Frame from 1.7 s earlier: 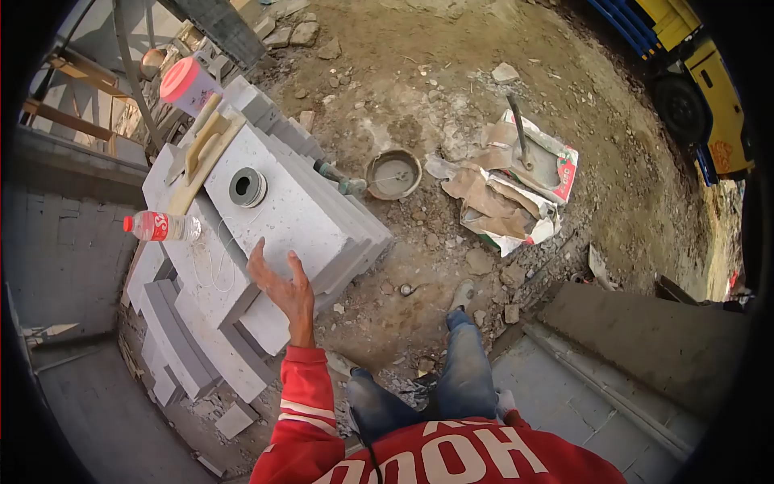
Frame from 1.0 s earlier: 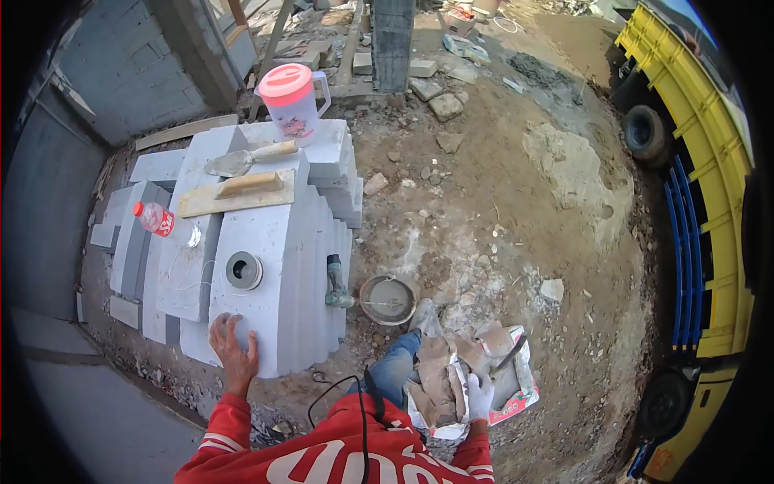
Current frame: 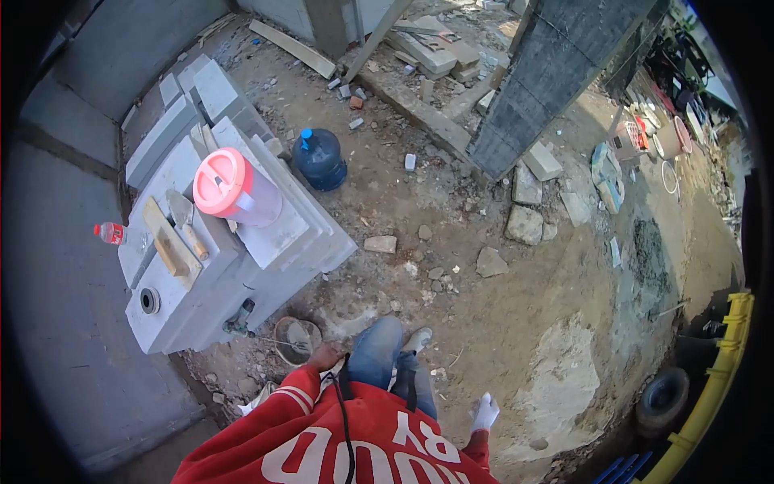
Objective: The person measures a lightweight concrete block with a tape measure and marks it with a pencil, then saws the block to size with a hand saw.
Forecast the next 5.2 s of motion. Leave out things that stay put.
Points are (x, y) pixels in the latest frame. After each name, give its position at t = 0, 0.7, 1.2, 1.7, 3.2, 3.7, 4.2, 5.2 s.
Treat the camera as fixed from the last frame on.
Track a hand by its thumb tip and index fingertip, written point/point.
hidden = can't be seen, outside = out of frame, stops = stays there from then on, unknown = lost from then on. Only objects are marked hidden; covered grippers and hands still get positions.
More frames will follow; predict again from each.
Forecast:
hand saw with orange handle: (426, 34) (426, 34) (426, 34) (426, 34) (434, 48) (427, 46) (423, 41) (414, 45)
left hand: (344, 352)/(341, 350) (375, 221)/(371, 220) (404, 142)/(401, 142) (406, 127)/(406, 130) (387, 159)/(386, 162) (405, 239)/(409, 244) (432, 233)/(431, 242) (403, 230)/(399, 230)
right hand: (485, 393)/(479, 395) (454, 163)/(457, 166) (448, 74)/(454, 74) (449, 44)/(454, 38) (462, 53)/(472, 54) (450, 52)/(450, 54) (439, 45)/(442, 40) (435, 69)/(436, 68)

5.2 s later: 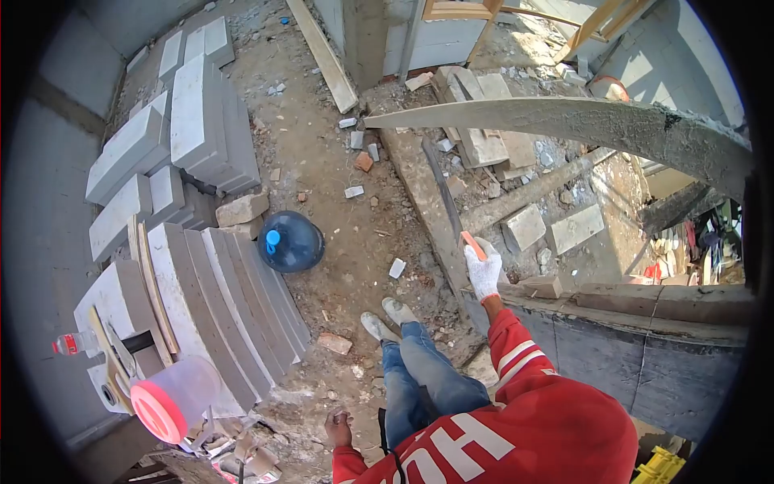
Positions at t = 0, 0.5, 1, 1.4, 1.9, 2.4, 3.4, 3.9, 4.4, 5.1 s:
hand saw with orange handle: (455, 212) (441, 333) (332, 404) (254, 440) (187, 459) (117, 414) (72, 315) (103, 265) (124, 246) (131, 252)
white lightweight concrete block: (125, 151) (125, 151) (125, 151) (125, 151) (125, 151) (125, 151) (125, 151) (125, 151) (122, 223) (124, 227)
left hand: (343, 413)/(341, 408) (339, 421)/(337, 418) (416, 444)/(418, 441) (365, 470)/(370, 468) outside (190, 467)/(192, 466) (73, 310)/(75, 308) (88, 240)/(91, 233) (117, 216)/(121, 201) (117, 222)/(123, 208)
right hand: (467, 247)/(470, 241) (450, 323)/(461, 322) (399, 341)/(411, 332) (305, 395)/(305, 380) (200, 470)/(202, 463) (118, 420)/(126, 418) (74, 337)/(77, 342) (94, 268)/(101, 273) (118, 241)/(125, 253) (116, 245)/(120, 255)

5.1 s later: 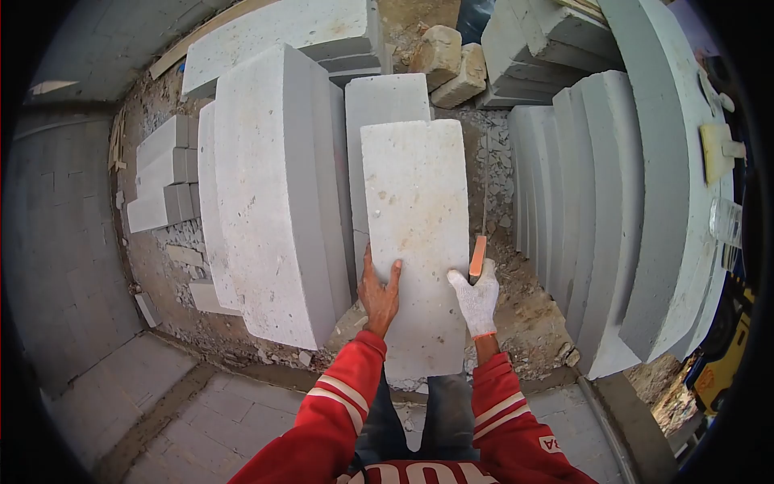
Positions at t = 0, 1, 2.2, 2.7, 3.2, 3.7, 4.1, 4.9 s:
hand saw with orange handle: (484, 215) (534, 221) (466, 217) (439, 209) (430, 184) (437, 204) (436, 212) (422, 172)
white lightweight concrete block: (418, 240) (442, 235) (426, 237) stops
left hand: (399, 261)/(369, 244) (424, 140)/(417, 119) (410, 129)/(396, 125) (416, 126)/(395, 127) (417, 129)/(397, 127) (417, 130)/(396, 127) (416, 128)/(395, 127) (402, 126)/(393, 127)
right hand: (452, 272)/(471, 268) (484, 295)/(499, 291) (451, 321)/(471, 287) (433, 311)/(452, 283) (424, 279)/(441, 254) (434, 293)/(449, 271) (430, 302)/(447, 277) (418, 275)/(435, 257)

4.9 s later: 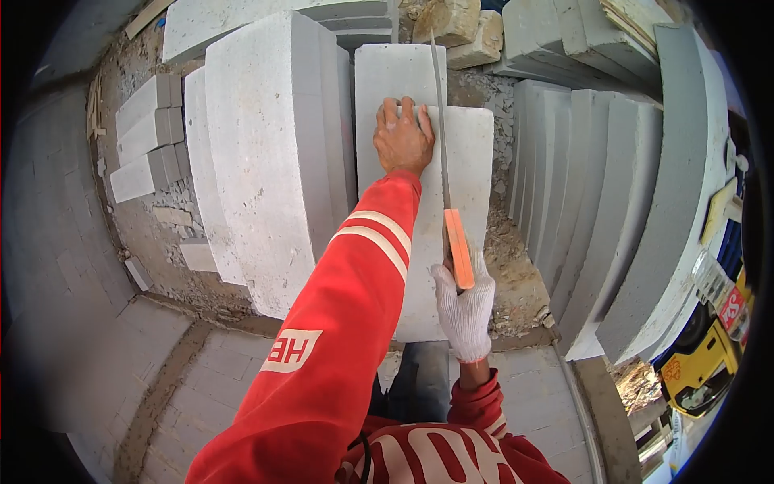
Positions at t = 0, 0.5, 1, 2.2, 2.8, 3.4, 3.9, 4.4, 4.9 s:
hand saw with orange handle: (445, 172) (448, 135) (449, 139) (449, 188) (448, 154) (448, 185) (448, 157) (448, 147) (448, 147)
left hand: (421, 108)/(409, 106) (422, 109)/(410, 108) (422, 110)/(409, 108) (422, 109)/(408, 106) (421, 113)/(407, 110) (415, 131)/(388, 105) (414, 133)/(388, 107) (415, 129)/(387, 102) (414, 137)/(387, 110)
right hand: (435, 276)/(450, 257) (447, 239)/(457, 224) (437, 238)/(449, 233) (444, 282)/(455, 261) (432, 252)/(448, 226) (441, 280)/(451, 260) (446, 271)/(451, 258) (438, 252)/(449, 236) (438, 253)/(455, 225)

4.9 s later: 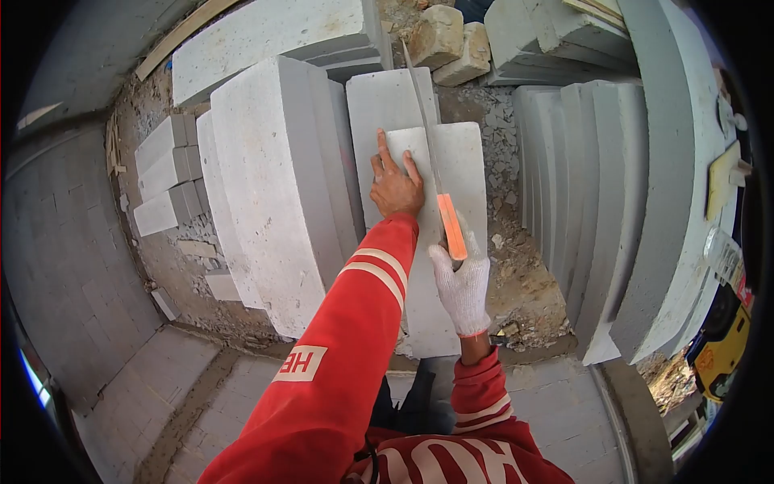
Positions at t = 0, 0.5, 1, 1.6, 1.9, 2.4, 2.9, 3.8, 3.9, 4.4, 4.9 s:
hand saw with orange handle: (434, 163) (436, 176) (441, 206) (449, 243) (442, 209) (435, 182) (441, 211) (447, 253) (437, 183) (433, 165) (437, 181)
left hand: (406, 159)/(377, 136) (406, 152)/(378, 129) (405, 151)/(376, 129) (404, 156)/(376, 133) (405, 149)/(376, 126) (406, 155)/(375, 133) (412, 190)/(387, 166) stops
right hand: (434, 265)/(450, 238) (436, 275)/(451, 254) (440, 302)/(459, 272) (449, 333)/(460, 313) (442, 299)/(456, 277) (426, 267)/(449, 231) (439, 299)/(452, 269) (447, 329)/(455, 303) (439, 273)/(448, 256) (439, 264)/(449, 245) (441, 275)/(448, 267)

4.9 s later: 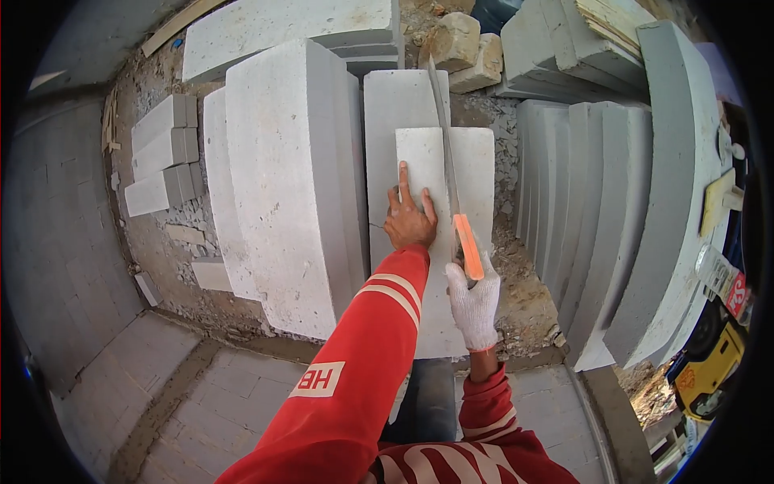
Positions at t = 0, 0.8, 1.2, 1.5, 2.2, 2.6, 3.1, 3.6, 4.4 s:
hand saw with orange handle: (452, 181) (454, 203) (455, 231) (459, 246) (452, 196) (448, 227) (464, 229) (467, 225) (472, 224)
white lightweight concrete block: (444, 238) (443, 238) (444, 238) (443, 238) (444, 241) (444, 245) (454, 248) (460, 244) (464, 241)
left hand: (423, 192)/(401, 164) (423, 192)/(399, 164) (423, 192)/(400, 164) (423, 191)/(399, 165) (423, 191)/(399, 164) (423, 192)/(401, 164) (436, 189)/(416, 161) (439, 194)/(421, 167) (442, 141)/(433, 121)
right hand: (450, 274)/(456, 267) (446, 289)/(455, 282) (446, 323)/(459, 302) (454, 331)/(463, 306) (443, 292)/(455, 277) (433, 313)/(441, 307) (436, 314)/(445, 305) (436, 314)/(450, 300) (448, 319)/(465, 297)

